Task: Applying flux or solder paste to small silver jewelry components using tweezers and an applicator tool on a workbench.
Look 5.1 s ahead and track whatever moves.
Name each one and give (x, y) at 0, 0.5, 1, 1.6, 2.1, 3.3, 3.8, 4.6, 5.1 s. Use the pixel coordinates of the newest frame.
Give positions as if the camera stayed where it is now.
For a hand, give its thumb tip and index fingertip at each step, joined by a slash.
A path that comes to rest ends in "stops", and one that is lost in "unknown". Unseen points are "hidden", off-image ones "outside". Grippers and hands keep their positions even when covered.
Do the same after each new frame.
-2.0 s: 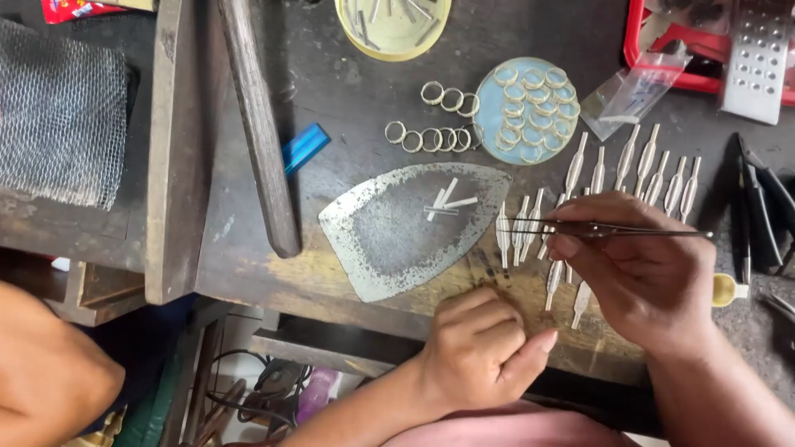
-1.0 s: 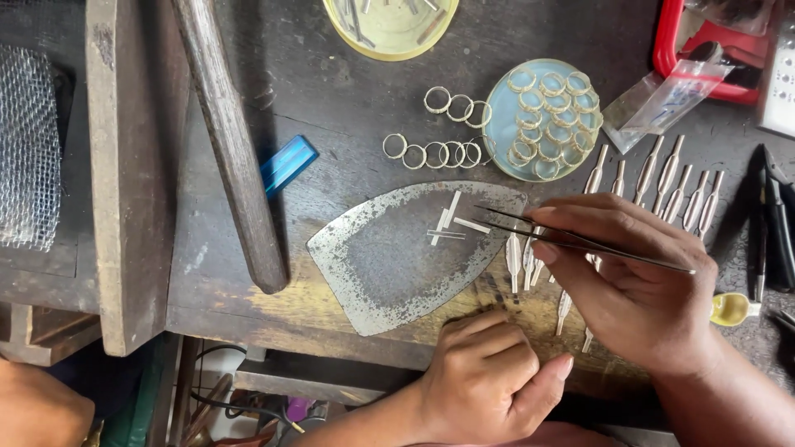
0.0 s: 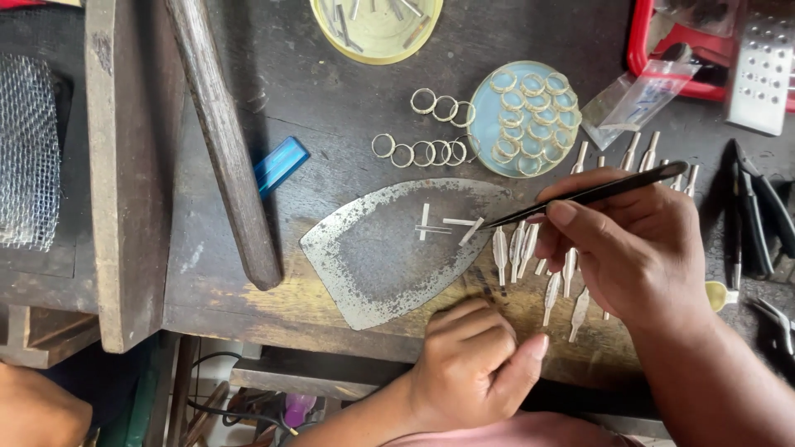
black metal tweezers: (584, 195) (621, 257) (611, 329) (612, 327) (601, 327) (649, 350) (621, 350) (647, 350) (647, 350)
thin brown brush with silver end: (738, 236) (738, 236) (738, 236) (738, 236) (738, 236) (738, 236) (738, 236) (738, 236) (737, 211)
small flat silver strip: (472, 231) (520, 282) (571, 358) (574, 359) (565, 360) (613, 328) stops
black-handled cutting pliers: (754, 205) (754, 205) (754, 205) (754, 205) (754, 205) (754, 205) (754, 205) outside outside
left hand: (544, 335)/(489, 371) (531, 303)/(535, 301) (605, 392)/(597, 397) (604, 395)/(613, 385) (598, 391)/(604, 381) (593, 358)/(588, 354) (595, 365)/(590, 358) stops
right hand: (558, 209)/(544, 198) (619, 280)/(600, 275) (608, 366)/(605, 373) (619, 366)/(608, 370) (613, 362)/(603, 377) (692, 369)/(681, 338) (691, 376)/(666, 361) outside (746, 248)/(748, 238)

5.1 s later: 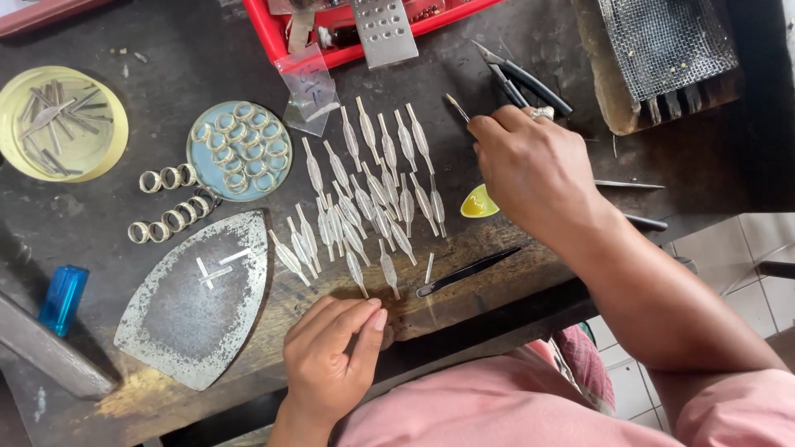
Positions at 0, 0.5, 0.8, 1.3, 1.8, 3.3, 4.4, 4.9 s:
thin brown brush with silver end: (467, 118) (501, 158) (580, 213) (556, 194) (545, 186) (544, 278) (449, 275) (448, 282)
leaf-shaped silver ring blank: (389, 268) (389, 268) (389, 268) (389, 268) (389, 268) (391, 265) (395, 285) (395, 285)
left hand: (381, 311)/(381, 308) (378, 310)/(376, 308) (390, 308)/(387, 307) (392, 309)/(389, 307) (393, 304)/(391, 302) (426, 334)/(410, 311) (414, 351)/(405, 338) (412, 350)/(405, 338)
right hand: (485, 145)/(481, 136) (501, 162)/(486, 160) (556, 218)/(558, 193) (543, 192)/(535, 190) (530, 184)/(533, 179) (551, 283)/(539, 272) (446, 278)/(445, 271) (443, 284)/(445, 280)

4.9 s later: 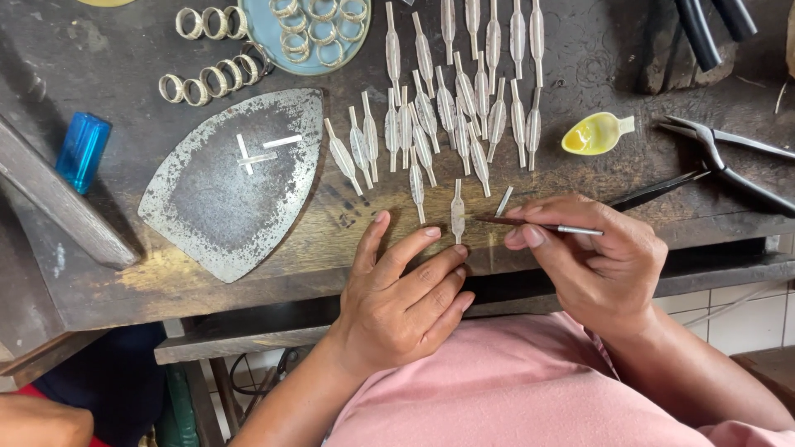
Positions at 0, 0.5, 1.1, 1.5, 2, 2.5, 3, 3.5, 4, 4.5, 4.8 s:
thin brown brush with silver end: (534, 223) (686, 155) (676, 137) (701, 138) (551, 235) (535, 223) (534, 219) (687, 156) (677, 137) stops
right hand: (527, 224)/(532, 219) (691, 152)/(694, 140) (685, 130)/(688, 125) (716, 128)/(717, 125) (561, 235)/(557, 226) (540, 223)/(539, 216) (538, 221)/(538, 211) (699, 148)/(692, 150) (686, 129)/(688, 127) (692, 131)/(694, 129) (693, 129)/(690, 131)

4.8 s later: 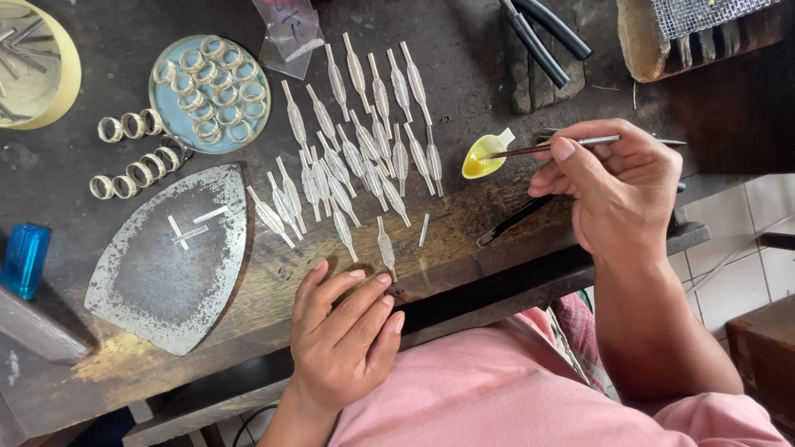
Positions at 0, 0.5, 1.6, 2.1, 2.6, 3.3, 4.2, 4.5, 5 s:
thin brown brush with silver end: (549, 147) (558, 150) (449, 243) (519, 194) (547, 148) (495, 218) (461, 250) (456, 248) (447, 237)
left hand: (399, 311)/(393, 304) (395, 316)/(389, 308) (406, 312)/(391, 301) (401, 316)/(392, 302) (402, 313)/(393, 304) (400, 315)/(393, 304) (401, 329)/(393, 316) (398, 331)/(386, 317) (415, 328)/(392, 308)
right hand: (554, 137)/(554, 139) (566, 143)/(563, 144) (450, 250)/(450, 239) (519, 194)/(513, 185) (554, 139)/(552, 140) (507, 214)/(501, 211) (473, 246)/(465, 243) (461, 245)/(458, 238) (451, 237)/(446, 228)

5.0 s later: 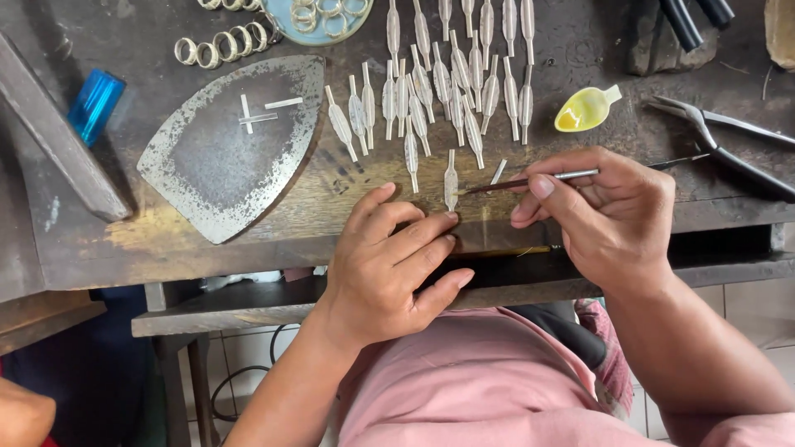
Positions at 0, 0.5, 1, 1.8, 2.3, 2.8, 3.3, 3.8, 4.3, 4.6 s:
thin brown brush with silver end: (528, 183) (527, 188) (530, 173) (682, 111) (672, 115) (666, 143) (533, 176) (531, 178) (649, 132) (675, 113)
left hand: (473, 267)/(451, 243) (473, 264)/(450, 240) (476, 262)/(451, 240) (477, 264)/(459, 241) (485, 256)/(465, 236) (479, 256)/(456, 238) (476, 260)/(455, 233) (476, 260)/(455, 233) (480, 264)/(462, 238) (480, 268)/(463, 242)
right hand: (534, 182)/(529, 173) (528, 189)/(526, 180) (536, 178)/(534, 166) (693, 101)/(688, 105) (686, 105)/(682, 104) (691, 137)/(677, 134) (540, 183)/(536, 168) (534, 185)/(535, 171) (668, 132)/(664, 121) (691, 101)/(686, 106)

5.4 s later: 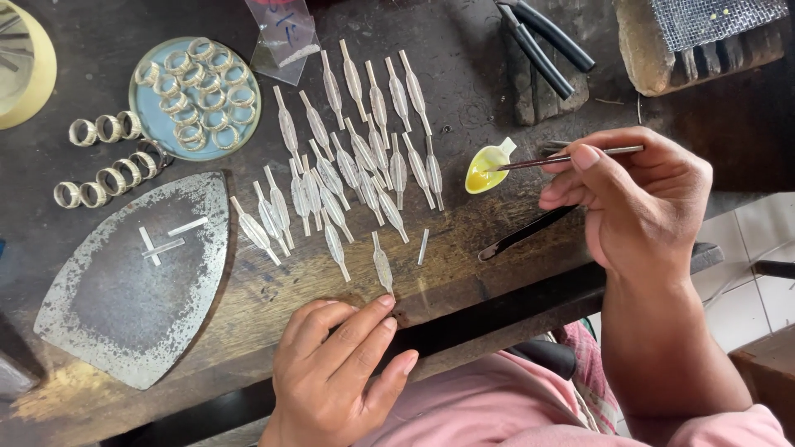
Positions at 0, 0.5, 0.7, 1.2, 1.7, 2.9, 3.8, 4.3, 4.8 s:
thin brown brush with silver end: (564, 159) (490, 246) (465, 244) (461, 248) (463, 252) (465, 262) (489, 172) (487, 69) (484, 73)
left hand: (412, 351)/(392, 327) (406, 352)/(385, 326) (406, 358)/(385, 325) (405, 353)/(385, 322) (405, 352)/(385, 321) (405, 348)/(385, 320) (405, 357)/(389, 342) (404, 349)/(387, 333) (401, 336)/(385, 323)
right hand: (573, 149)/(571, 152) (489, 254)/(486, 241) (458, 259)/(458, 244) (450, 261)/(450, 246) (451, 263)/(451, 251) (456, 268)/(452, 261) (519, 221)/(494, 198) (476, 110)/(485, 67) (572, 215)/(545, 196)

